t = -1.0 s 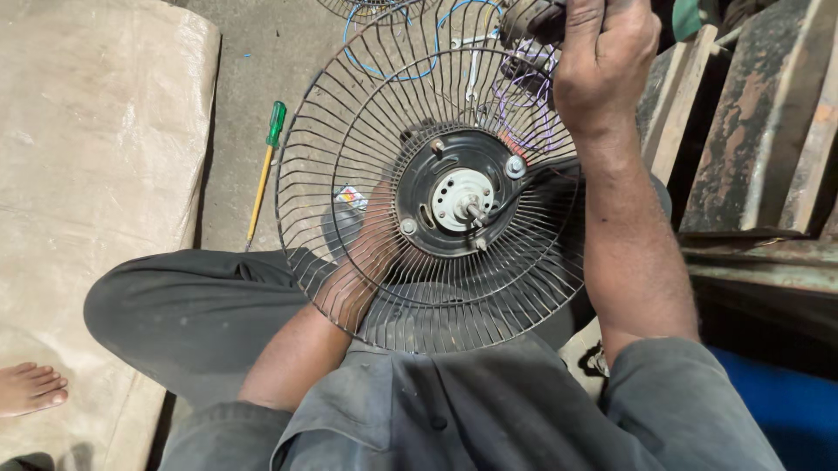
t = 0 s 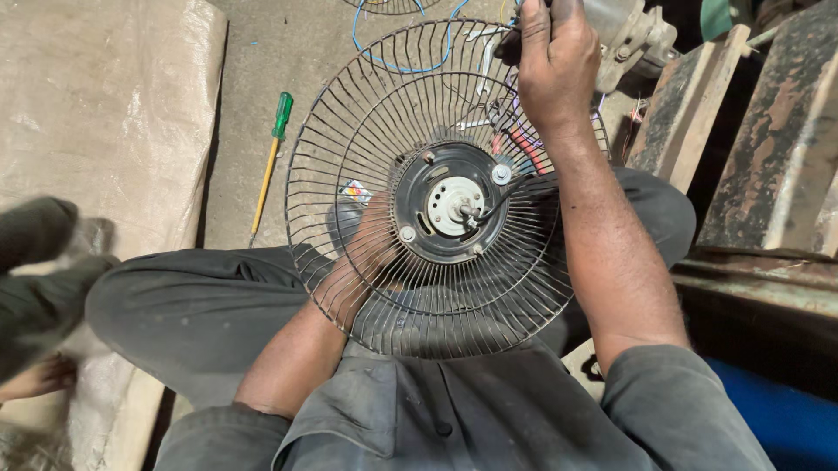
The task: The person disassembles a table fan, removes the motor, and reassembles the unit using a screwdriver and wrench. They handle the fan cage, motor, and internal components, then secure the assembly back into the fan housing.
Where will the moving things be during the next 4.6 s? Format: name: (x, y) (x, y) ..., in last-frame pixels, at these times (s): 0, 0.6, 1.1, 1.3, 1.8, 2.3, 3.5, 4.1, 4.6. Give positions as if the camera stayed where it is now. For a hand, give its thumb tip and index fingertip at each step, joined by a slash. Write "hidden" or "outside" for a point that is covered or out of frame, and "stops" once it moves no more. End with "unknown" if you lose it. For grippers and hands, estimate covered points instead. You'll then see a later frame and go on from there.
wire fan cage with motor: (452, 200) (453, 200) (453, 200) (454, 199) (454, 200) (455, 199) (457, 198) (445, 186) (368, 176)
left hand: (408, 189)/(425, 183) (413, 194)/(422, 188) (406, 185)/(422, 181) (407, 186)/(422, 181) (405, 183)/(420, 178) (406, 181)/(424, 178) (414, 182)/(431, 177) (395, 169)/(424, 161) (329, 171)/(349, 180)
right hand: (536, 1)/(530, 7) (535, 1)/(535, 8) (542, 3)/(538, 9) (541, 4)/(539, 9) (545, 4)/(535, 6) (545, 5)/(537, 8) outside/(545, 2) (525, 81)/(525, 76) (384, 167)/(383, 151)

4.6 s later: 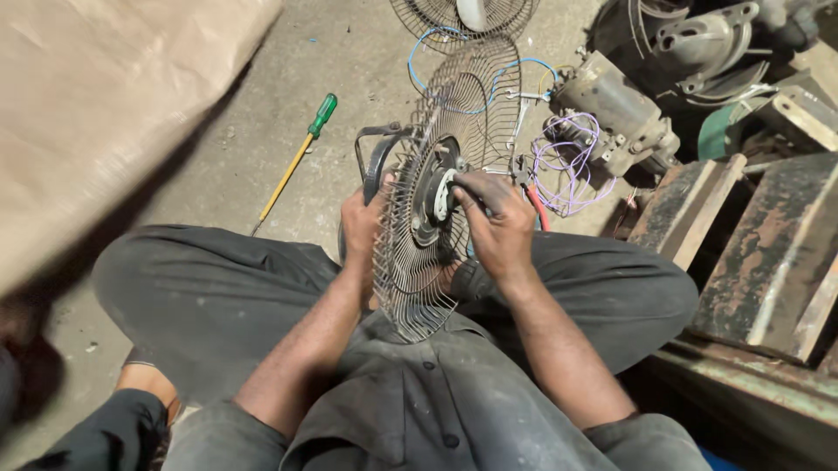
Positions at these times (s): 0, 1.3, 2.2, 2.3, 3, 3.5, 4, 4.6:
wire fan cage with motor: (432, 192) (424, 187) (435, 163) (430, 156) (395, 140) (391, 126) (413, 156) (419, 210)
left hand: (390, 177)/(401, 190) (386, 177)/(391, 177) (393, 171)/(373, 158) (392, 170)/(369, 152) (404, 169)/(388, 139) (402, 159)/(387, 118) (412, 152)/(390, 132) (426, 189)/(406, 178)
right hand: (461, 189)/(465, 174) (445, 183)/(447, 172) (458, 195)/(458, 180) (445, 196)/(444, 183) (353, 192)/(348, 184) (337, 187)/(333, 182) (351, 184)/(346, 180) (418, 189)/(404, 184)

